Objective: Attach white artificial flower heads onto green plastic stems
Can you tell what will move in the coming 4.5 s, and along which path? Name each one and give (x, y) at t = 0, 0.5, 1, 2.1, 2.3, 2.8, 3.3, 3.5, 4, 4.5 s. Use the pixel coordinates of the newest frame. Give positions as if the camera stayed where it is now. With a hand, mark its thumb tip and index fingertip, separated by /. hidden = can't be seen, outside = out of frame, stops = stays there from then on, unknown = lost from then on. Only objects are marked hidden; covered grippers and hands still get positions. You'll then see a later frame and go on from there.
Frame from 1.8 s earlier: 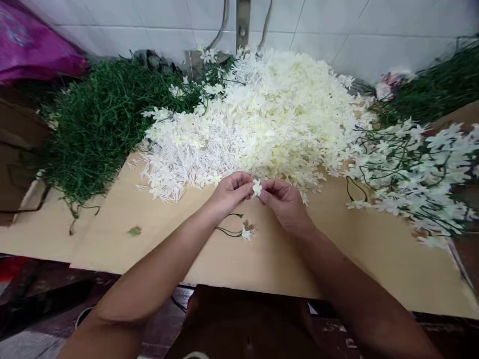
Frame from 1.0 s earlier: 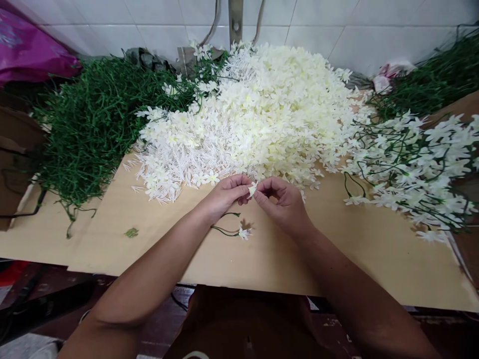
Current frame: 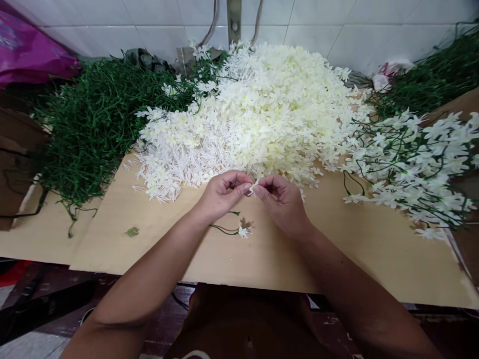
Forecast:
green stem with white blossom: (229, 231) (228, 231) (233, 209) (238, 216) (241, 214) (241, 219) (246, 209) stops
left hand: (258, 185)/(252, 185) (245, 210)/(240, 208) (236, 198)/(237, 199) (247, 193)/(245, 193) (246, 192)/(246, 191) (250, 196)/(246, 194) (257, 188)/(249, 200) (262, 183)/(251, 201) (262, 186)/(248, 202) (262, 192)/(244, 207)

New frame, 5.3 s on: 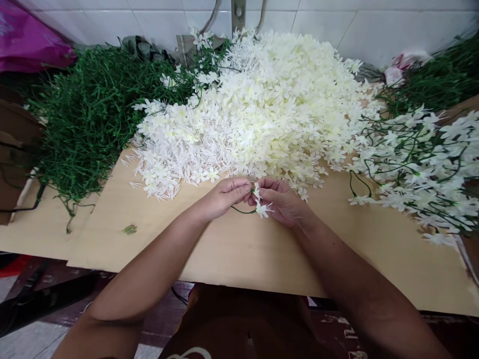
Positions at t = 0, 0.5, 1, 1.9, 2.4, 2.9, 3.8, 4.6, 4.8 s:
left hand: (260, 184)/(244, 201) (258, 182)/(241, 198) (257, 185)/(242, 200) (258, 192)/(243, 204) (260, 186)/(243, 200) (258, 189)/(243, 203) (250, 186)/(243, 198) stops
right hand: (258, 192)/(258, 193) (258, 190)/(259, 189) (256, 192)/(261, 191) (251, 198)/(259, 197) (254, 195)/(257, 191) (250, 197)/(260, 194) (250, 192)/(259, 191) (247, 193)/(252, 192) (245, 194)/(253, 194)

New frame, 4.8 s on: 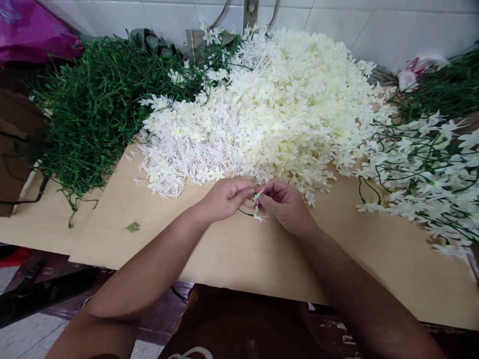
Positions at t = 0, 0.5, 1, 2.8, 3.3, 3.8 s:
left hand: (258, 190)/(248, 204) (262, 188)/(253, 203) (255, 192)/(247, 202) (259, 185)/(261, 191) (258, 189)/(263, 177) (263, 189)/(269, 191)
right hand: (253, 197)/(260, 196) (255, 200)/(263, 197) (257, 198)/(264, 198) (359, 198)/(351, 191) (215, 161)/(213, 154) (219, 140)/(221, 149)

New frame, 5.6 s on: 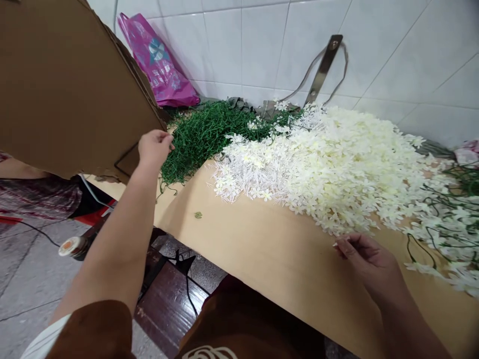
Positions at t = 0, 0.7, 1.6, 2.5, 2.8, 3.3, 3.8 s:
white flower head: hidden hidden hidden (285, 186) (295, 198) (302, 203) (307, 208)
thin white plastic stamen: (336, 244) (349, 237) (331, 217) (325, 220) (319, 215) (313, 215) (318, 214)
right hand: (334, 239)/(337, 244) (344, 233)/(347, 241) (331, 215)/(334, 221) (329, 219)/(328, 222) (320, 217)/(322, 219) (315, 218)/(318, 220) (317, 219)/(319, 221)

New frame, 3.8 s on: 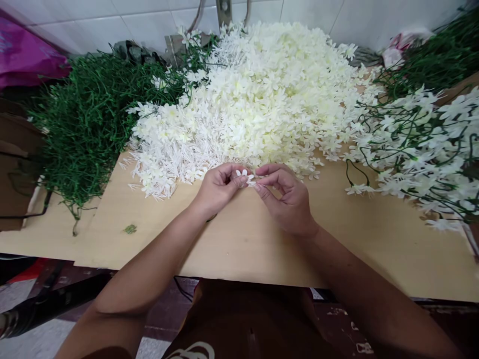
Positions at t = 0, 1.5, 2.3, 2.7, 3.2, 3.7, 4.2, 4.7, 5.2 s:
forked green plastic stem: (215, 208) (215, 208) (218, 206) (214, 184) (225, 197) (227, 193) (242, 208) (242, 210) (236, 213)
white flower head: (245, 177) (257, 183) (244, 199) (244, 200) (247, 197) (252, 193) (255, 187) stops
left hand: (255, 178)/(250, 174) (254, 184)/(251, 185) (213, 196)/(211, 196) (224, 191)/(222, 192) (242, 205)/(246, 206) (241, 177)/(240, 189) (248, 190)/(247, 201) (250, 189)/(249, 199) (246, 190)/(243, 201)
right hand: (256, 186)/(258, 188) (257, 185)/(265, 183) (244, 198)/(252, 201) (244, 201)/(248, 205) (247, 199)/(253, 202) (253, 194)/(258, 195) (255, 189)/(261, 191) (259, 188)/(265, 191) (256, 190)/(262, 195)

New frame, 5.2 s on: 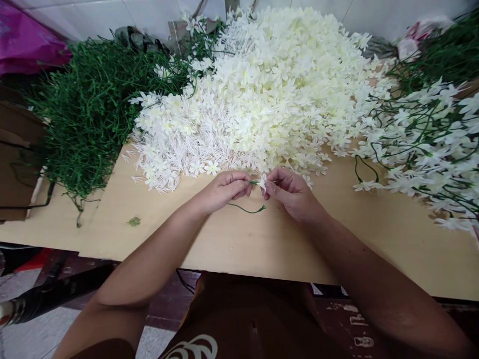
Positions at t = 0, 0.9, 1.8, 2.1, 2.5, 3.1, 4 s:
left hand: (252, 184)/(248, 196) (257, 183)/(250, 197) (265, 184)/(260, 198) (266, 186)/(261, 200) (266, 180)/(262, 194) (263, 178)/(257, 195) (265, 181)/(258, 196)
right hand: (263, 184)/(268, 189) (254, 190)/(264, 191) (259, 189)/(269, 191) (256, 193)/(270, 192) (255, 189)/(266, 183) (261, 185)/(265, 181) (264, 183)/(268, 183)

